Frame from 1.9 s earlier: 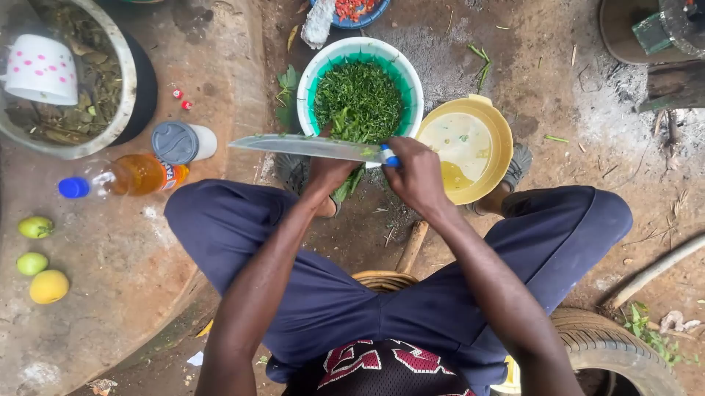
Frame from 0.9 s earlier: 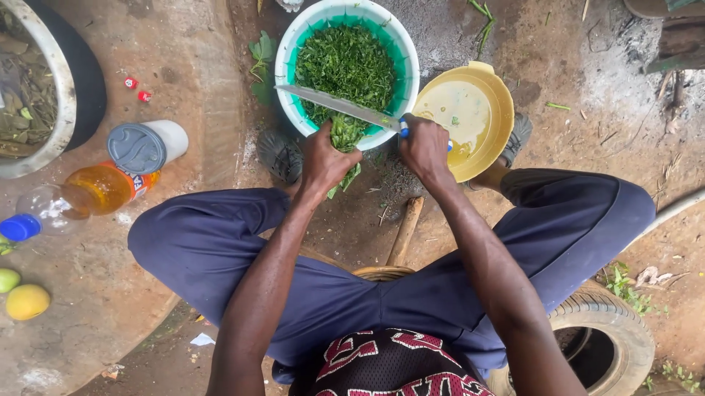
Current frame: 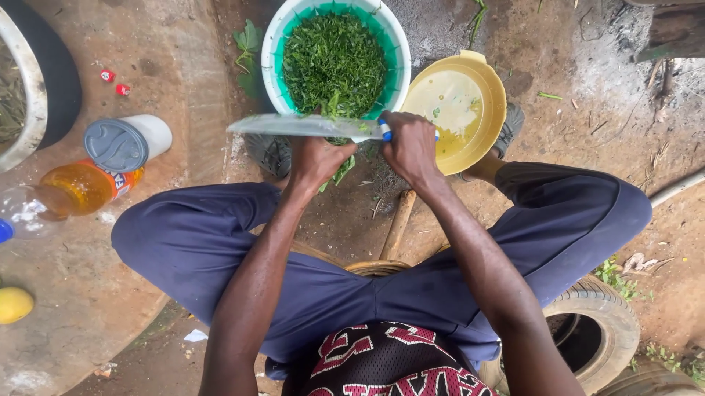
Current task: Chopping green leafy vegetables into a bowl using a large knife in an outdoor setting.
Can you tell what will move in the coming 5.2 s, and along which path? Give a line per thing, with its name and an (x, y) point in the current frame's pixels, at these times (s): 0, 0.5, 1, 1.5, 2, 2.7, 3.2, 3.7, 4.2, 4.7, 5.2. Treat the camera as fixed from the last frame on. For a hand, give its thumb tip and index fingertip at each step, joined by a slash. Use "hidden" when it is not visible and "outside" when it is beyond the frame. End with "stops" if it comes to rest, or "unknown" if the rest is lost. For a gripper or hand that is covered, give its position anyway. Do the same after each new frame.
large knife with blue and white handle: (334, 128) (315, 143) (400, 78) (392, 76) (388, 67) (404, 78) (328, 147) (322, 141) (318, 137) (336, 120) (320, 140)
bunch of leafy greens: (338, 134) (342, 128) (354, 142) (346, 137) (352, 138) (322, 129) (342, 129) (344, 128) (340, 124) (339, 133) (338, 124)
left hand: (360, 142)/(335, 120) (351, 142)/(338, 122) (367, 155)/(366, 96) (358, 152)/(354, 120) (366, 150)/(363, 96) (353, 130)/(343, 110) (363, 141)/(347, 106) (364, 137)/(345, 108) (351, 137)/(336, 103) (348, 132)/(339, 110) (347, 135)/(329, 99)
right hand: (394, 137)/(382, 129) (378, 143)/(369, 137) (365, 116)/(366, 114) (372, 108)/(374, 109) (366, 111)/(362, 119) (345, 143)/(342, 113) (379, 151)/(367, 135) (374, 149)/(366, 132) (368, 147)/(364, 136) (382, 140)/(379, 131) (371, 152)/(365, 144)

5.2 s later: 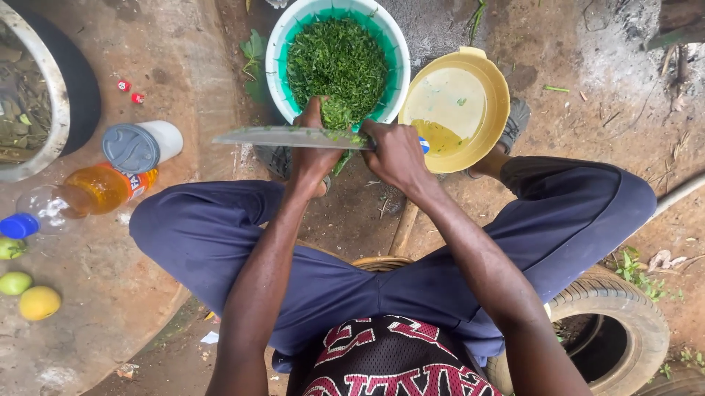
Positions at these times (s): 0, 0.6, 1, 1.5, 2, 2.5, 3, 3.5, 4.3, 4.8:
large knife with blue and white handle: (322, 139) (326, 131) (344, 116) (361, 71) (361, 78) (365, 66) (417, 69) (322, 145) (338, 128) (358, 103)
bunch of leafy greens: (337, 121) (344, 127) (332, 130) (317, 113) (322, 125) (329, 119) (320, 118) (332, 116) (348, 118) (336, 124)
left hand: (346, 132)/(328, 97) (359, 142)/(345, 111) (346, 129)/(333, 108) (338, 104)/(304, 74) (343, 117)/(334, 98) (360, 130)/(338, 91) (348, 122)/(334, 92) (351, 124)/(324, 85) (369, 136)/(352, 99) (340, 134)/(328, 111)
right hand: (372, 148)/(366, 140) (375, 142)/(372, 135) (385, 133)/(381, 127) (338, 153)/(342, 99) (331, 151)/(336, 114) (356, 127)/(348, 127) (378, 114)/(371, 88) (376, 154)/(370, 133) (387, 123)/(382, 117) (398, 125)/(396, 112)

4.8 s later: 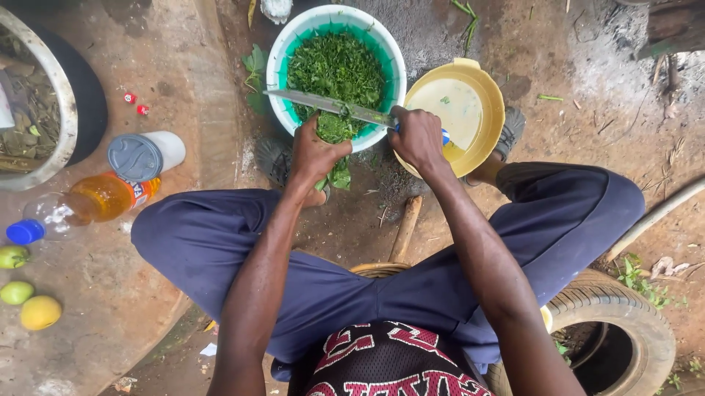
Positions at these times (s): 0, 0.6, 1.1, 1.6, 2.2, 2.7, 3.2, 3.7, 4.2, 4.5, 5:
large knife with blue and white handle: (356, 112) (334, 144) (335, 132) (333, 113) (380, 90) (350, 118) (375, 79) (318, 102) (329, 153) (355, 142) (346, 136)
bunch of leafy greens: (335, 132) (336, 131) (334, 133) (333, 134) (344, 139) (322, 125) (324, 124) (312, 125) (341, 128) stops
left hand: (338, 142)/(327, 119) (352, 153)/(320, 111) (360, 146)/(337, 121) (358, 137)/(329, 115) (350, 155)/(348, 115) (346, 125)/(325, 94) (344, 124)/(344, 95) (343, 124)/(329, 104) (364, 146)/(347, 111) (350, 152)/(336, 117) (358, 152)/(352, 132)
right hand: (395, 133)/(393, 121) (377, 148)/(376, 141) (383, 145)/(378, 138) (374, 139)/(372, 128) (359, 123)/(358, 120) (350, 129)/(347, 111) (339, 145)/(345, 118) (351, 149)/(353, 147) (383, 145)/(370, 133) (397, 133)/(390, 125) (394, 140)/(385, 127)

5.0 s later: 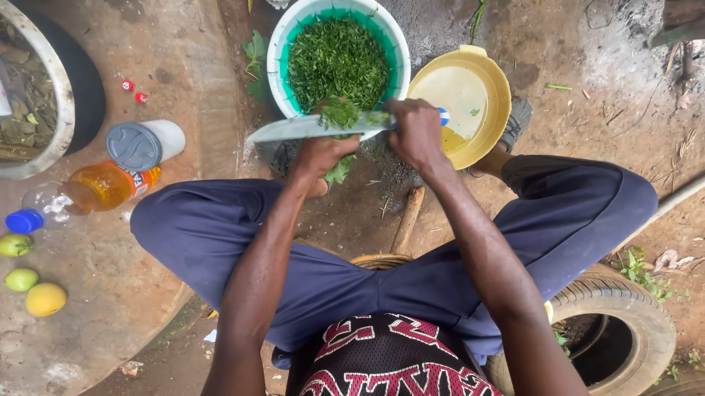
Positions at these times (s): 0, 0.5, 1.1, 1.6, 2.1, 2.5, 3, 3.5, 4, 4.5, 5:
large knife with blue and white handle: (347, 124) (326, 142) (337, 123) (332, 132) (367, 100) (322, 142) (337, 132) (349, 121) (349, 93) (375, 79) (381, 71)
bunch of leafy greens: (339, 121) (339, 115) (345, 119) (339, 119) (335, 123) (335, 119) (332, 120) (338, 129) (343, 129) (356, 139) (333, 118)
left hand: (359, 141)/(354, 120) (347, 135)/(332, 111) (369, 134)/(350, 109) (356, 141)/(328, 103) (355, 141)/(341, 113) (352, 135)/(333, 106) (347, 138)/(330, 99) (359, 148)/(343, 123) (364, 145)/(348, 118) (367, 159)/(354, 85) (354, 126)/(335, 93)
right hand: (397, 129)/(388, 116) (377, 140)/(367, 132) (385, 131)/(381, 120) (378, 135)/(367, 126) (407, 122)/(402, 110) (372, 140)/(362, 132) (383, 128)/(374, 123) (394, 131)/(388, 119) (377, 117)/(376, 106) (359, 110)/(365, 111) (362, 101)/(356, 94)

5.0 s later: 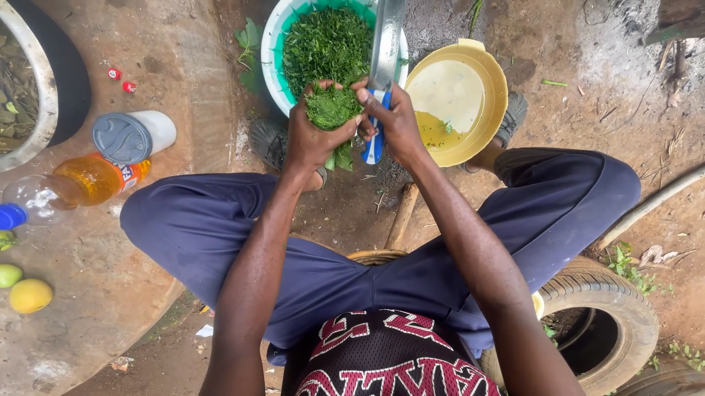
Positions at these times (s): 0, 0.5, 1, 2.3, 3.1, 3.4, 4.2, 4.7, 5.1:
large knife with blue and white handle: (382, 64) (401, 62) (334, 107) (339, 111) (347, 92) (309, 130) (343, 103) (340, 122) (343, 115)
bunch of leafy greens: (333, 112) (330, 114) (307, 115) (329, 122) (330, 114) (331, 111) (330, 114) (329, 113) (339, 121)
left hand: (354, 120)/(335, 86) (348, 119)/(348, 84) (345, 113)/(333, 97) (352, 128)/(331, 101) (346, 127)/(325, 100) (343, 123)/(311, 87) (360, 119)/(332, 97) (350, 133)/(328, 102) (362, 133)/(342, 109)
right hand: (362, 94)/(356, 88) (349, 112)/(351, 104) (362, 127)/(351, 103) (392, 122)/(381, 108) (390, 114)/(382, 107) (364, 134)/(358, 126) (389, 125)/(380, 109) (387, 125)/(376, 115) (391, 120)/(382, 107)

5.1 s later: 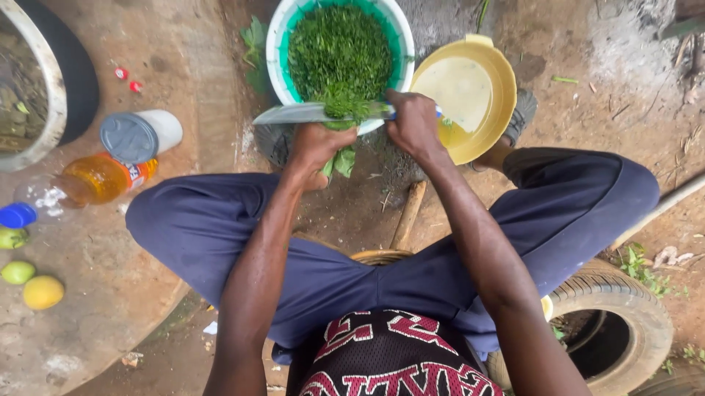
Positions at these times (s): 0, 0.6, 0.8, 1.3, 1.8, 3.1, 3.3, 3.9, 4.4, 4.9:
large knife with blue and white handle: (347, 111) (373, 57) (385, 65) (389, 62) (407, 58) (346, 122) (348, 121) (360, 87) (333, 128) (362, 84)
bunch of leafy greens: (343, 118) (360, 130) (359, 129) (329, 105) (332, 109) (335, 101) (336, 100) (338, 110) (337, 100) (330, 107)
left hand: (366, 130)/(346, 106) (373, 149)/(362, 99) (376, 149)/(366, 87) (361, 111)/(337, 79) (356, 121)/(357, 78) (346, 143)/(344, 126) (354, 141)/(353, 121) (366, 130)/(347, 94) (354, 133)/(325, 101) (360, 129)/(342, 99)
right hand: (395, 116)/(386, 103) (356, 102)/(362, 103) (360, 104)/(362, 102) (363, 98)/(366, 89) (357, 114)/(358, 112) (407, 112)/(389, 94) (410, 115)/(389, 98) (418, 108)/(403, 91) (391, 122)/(374, 108) (417, 108)/(405, 86)

